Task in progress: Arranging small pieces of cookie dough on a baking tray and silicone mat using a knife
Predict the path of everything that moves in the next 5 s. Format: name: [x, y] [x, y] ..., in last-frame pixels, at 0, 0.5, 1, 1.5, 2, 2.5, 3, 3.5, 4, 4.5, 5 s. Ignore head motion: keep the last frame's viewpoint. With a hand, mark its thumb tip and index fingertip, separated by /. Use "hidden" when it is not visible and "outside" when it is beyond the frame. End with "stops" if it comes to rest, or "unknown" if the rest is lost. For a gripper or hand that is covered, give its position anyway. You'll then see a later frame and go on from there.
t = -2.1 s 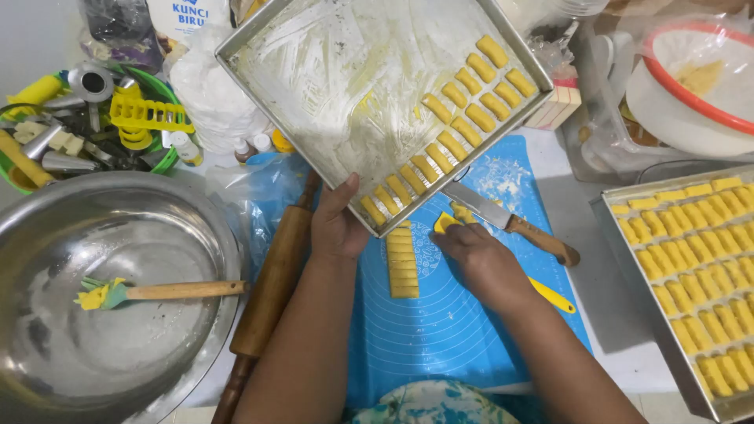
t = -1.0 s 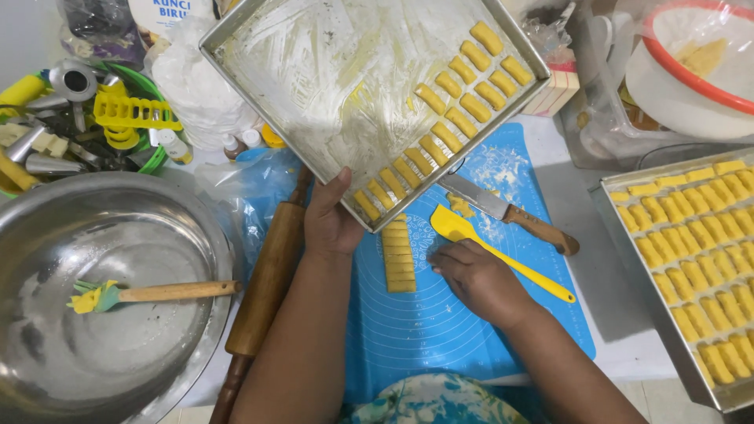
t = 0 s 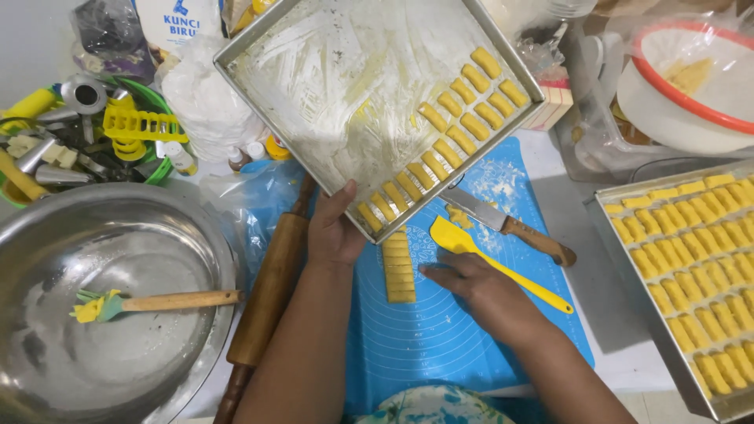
square metal baking tray, partly filled: [379, 85] [373, 86] [379, 87] [375, 85] [378, 83] [360, 77] [360, 78] [363, 76] [363, 76] [366, 78] [367, 80]
yellow silicone spatula: [496, 265] [496, 265] [496, 265] [496, 265] [496, 265] [496, 265] [480, 260] [455, 224] [439, 240] [473, 243] [487, 285]
small yellow dough stick: [456, 252] [467, 230] [428, 127] [421, 128] [424, 129] [408, 123] stops
small yellow dough stick: [397, 230] [397, 230] [397, 230] [397, 230] [397, 230] [397, 230] [397, 230] [397, 230] [397, 230] [432, 210] [450, 246]
small yellow dough stick: [395, 237] [395, 237] [395, 237] [395, 237] [395, 237] [395, 237] [395, 237] [395, 237] [395, 237] [430, 219] [450, 254]
small yellow dough stick: [396, 245] [396, 245] [396, 245] [396, 245] [396, 245] [396, 245] [396, 245] [396, 245] [396, 245] [429, 227] [448, 262]
small yellow dough stick: [397, 253] [397, 253] [397, 253] [397, 253] [397, 253] [397, 253] [397, 253] [397, 253] [397, 253] [428, 235] [445, 270]
left hand: [355, 182]/[348, 148] [360, 181]/[348, 148] [367, 182]/[355, 153] [366, 182]/[354, 153] [365, 183]/[353, 153] [347, 175]/[333, 144] [345, 177]/[330, 143] [344, 176]/[331, 142] [345, 175]/[332, 144] stops
right hand: [452, 285]/[425, 271] [469, 241]/[468, 218] [432, 136]/[428, 117] [427, 130]/[426, 120] [431, 139]/[428, 130] [477, 212]/[478, 204] [501, 270]/[491, 256] [453, 226]/[443, 216] [439, 246]/[429, 241] [478, 253]/[470, 240] [497, 273]/[486, 261]

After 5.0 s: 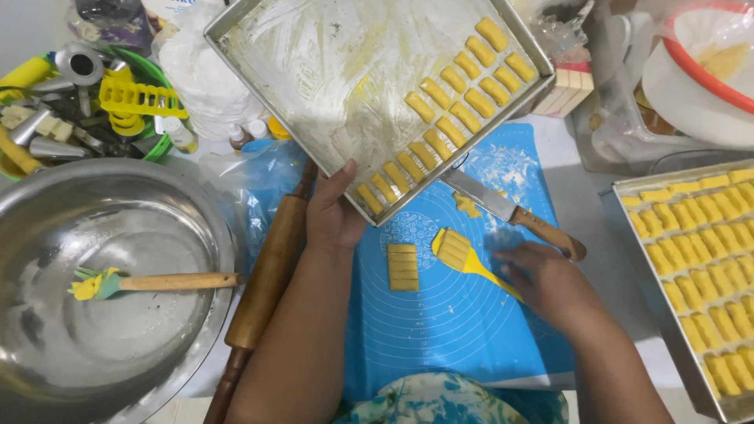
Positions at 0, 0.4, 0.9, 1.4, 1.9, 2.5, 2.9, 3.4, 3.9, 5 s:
square metal baking tray, partly filled: [378, 59] [380, 60] [381, 59] [381, 58] [380, 58] [381, 58] [380, 60] [384, 63] [387, 64] [393, 67]
small yellow dough stick: [457, 238] [458, 238] [479, 236] [472, 230] [486, 235] [480, 232] [487, 235] [476, 226] hidden [416, 123]
left hand: [356, 162]/[344, 130] [358, 161]/[347, 124] [359, 161]/[348, 126] [359, 161]/[348, 126] [357, 163]/[346, 127] [358, 162]/[347, 125] [356, 165]/[346, 128] [358, 164]/[352, 126] [359, 170]/[350, 132] [375, 167]/[362, 135]
right hand: [505, 267]/[494, 255] [469, 241]/[442, 229] [484, 236]/[470, 225] [471, 240]/[467, 224] [508, 228]/[493, 219] [482, 241]/[470, 226] [496, 242]/[481, 220] [490, 245]/[470, 228] [495, 256]/[471, 231] [424, 140]/[417, 114]

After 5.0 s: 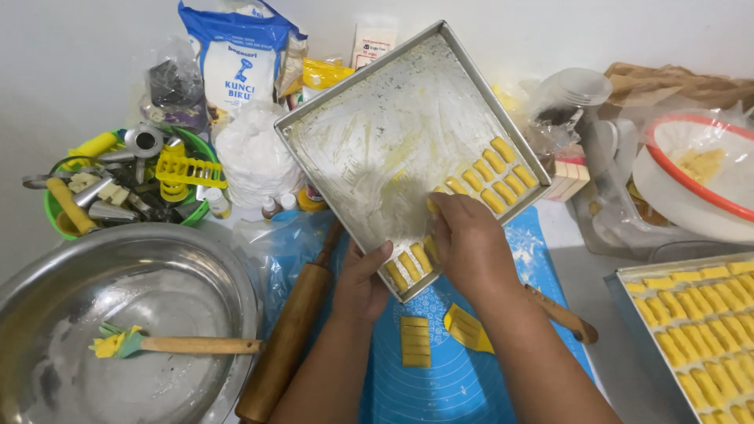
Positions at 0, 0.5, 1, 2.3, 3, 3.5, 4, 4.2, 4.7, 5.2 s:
square metal baking tray, partly filled: [412, 159] [411, 159] [404, 154] [405, 153] [400, 150] [402, 151] [405, 155] stops
small yellow dough stick: [467, 319] [467, 319] [467, 319] [461, 324] [450, 295] [443, 279] [441, 280] [439, 278] [438, 276] hidden
small yellow dough stick: [464, 329] [464, 329] [464, 329] [462, 332] [452, 304] stops
small yellow dough stick: [461, 337] [461, 337] [461, 337] [459, 339] [457, 312] stops
left hand: [393, 241]/[382, 212] [390, 240]/[379, 212] [384, 235]/[374, 208] [383, 236]/[371, 204] [383, 235]/[368, 202] [383, 235]/[370, 203] [387, 234]/[374, 203] [388, 234]/[376, 203] stops
right hand: [436, 218]/[431, 196] [453, 208]/[443, 195] [507, 290]/[494, 283] [457, 347]/[458, 309] [456, 300]/[446, 290] [458, 262]/[446, 253] [449, 277]/[438, 266] [442, 268]/[436, 259] [428, 281]/[431, 269] [418, 283]/[426, 271]

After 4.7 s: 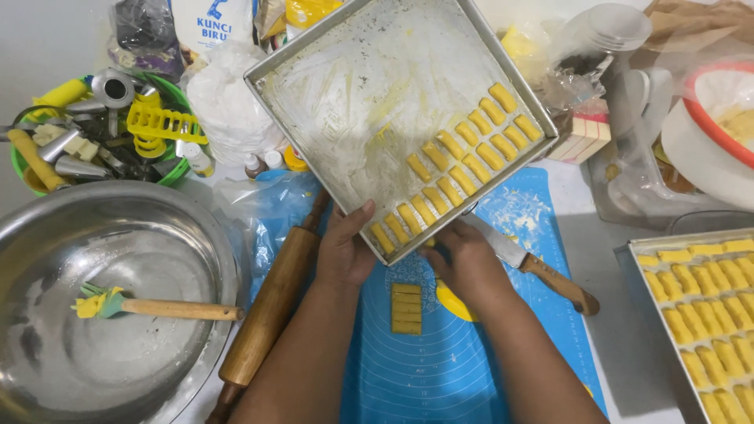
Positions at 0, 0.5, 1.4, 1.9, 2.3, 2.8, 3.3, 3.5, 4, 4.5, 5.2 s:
small yellow dough stick: [429, 244] hidden hidden [430, 245] [431, 245] [432, 245] [476, 184] [422, 176] [403, 173] [413, 182] [413, 182]
right hand: [419, 248]/[423, 235] [408, 250]/[418, 237] [411, 248]/[420, 239] [437, 241]/[417, 230] [433, 257]/[414, 239] [426, 250]/[417, 235] [474, 200]/[488, 171] [420, 186]/[426, 166] [404, 181]/[404, 168] [510, 156]/[505, 143] [422, 185]/[422, 177]

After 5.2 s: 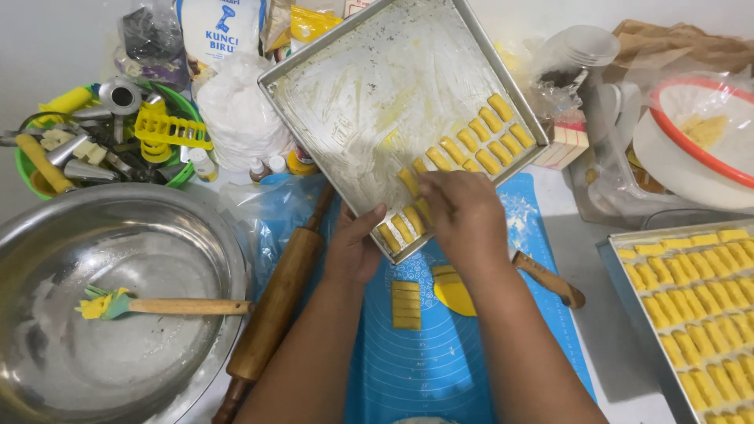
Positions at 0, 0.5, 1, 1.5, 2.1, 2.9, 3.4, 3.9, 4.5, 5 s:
square metal baking tray, partly filled: [402, 117] [408, 118] [407, 119] [408, 118] [430, 133] [365, 111] [366, 112] [372, 111] [374, 113] [376, 121]
small yellow dough stick: [443, 270] [443, 270] [443, 270] [443, 270] [443, 270] [443, 269] [438, 247] [428, 244] [434, 244] hidden
left hand: [389, 203]/[373, 175] [392, 203]/[379, 176] [394, 203]/[380, 175] [396, 211]/[382, 174] [400, 238]/[405, 195] [389, 218]/[383, 171] [389, 219]/[381, 173] [391, 217]/[383, 173] [395, 216]/[385, 171] [398, 220]/[386, 175]
right hand: [421, 185]/[421, 177] [426, 195]/[421, 186] [422, 195]/[419, 185] [505, 191]/[492, 180] [548, 163]/[534, 147] [448, 277]/[437, 264] [438, 253]/[430, 240] [425, 250]/[409, 238] [436, 250]/[423, 226] [432, 251]/[413, 237]

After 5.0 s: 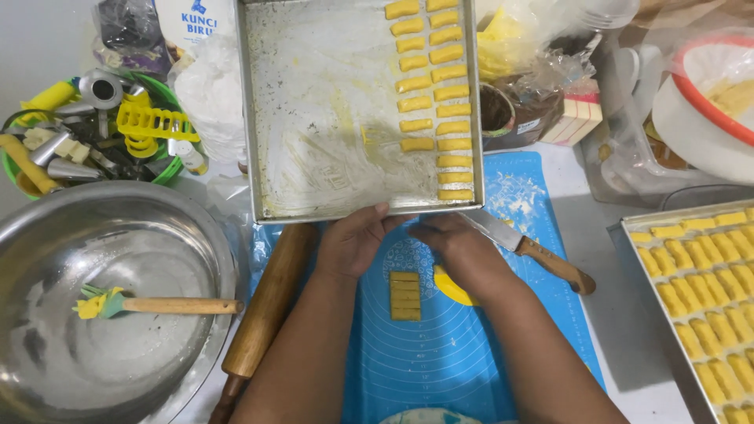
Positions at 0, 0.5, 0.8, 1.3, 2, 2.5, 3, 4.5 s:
square metal baking tray, partly filled: [360, 104] [358, 103] [356, 102] [362, 101] [371, 106] [373, 107] [377, 106] [353, 97]
small yellow dough stick: hidden hidden hidden [544, 161] [417, 172] [423, 177] [423, 177] [414, 167]
small yellow dough stick: [439, 270] [439, 270] [439, 270] [439, 270] [439, 270] [439, 270] [439, 270] [424, 237]
left hand: [389, 210]/[375, 162] [389, 210]/[372, 158] [391, 209]/[374, 159] [406, 228]/[400, 190] [402, 214]/[402, 196] [405, 215]/[406, 197] [405, 216]/[407, 188] [397, 206]/[385, 163]
right hand: [427, 240]/[407, 226] [433, 245]/[410, 237] [426, 235]/[413, 229] [541, 168]/[577, 137] [420, 180]/[411, 172] [434, 181]/[431, 175] [434, 180]/[430, 171] [420, 237]/[415, 222]

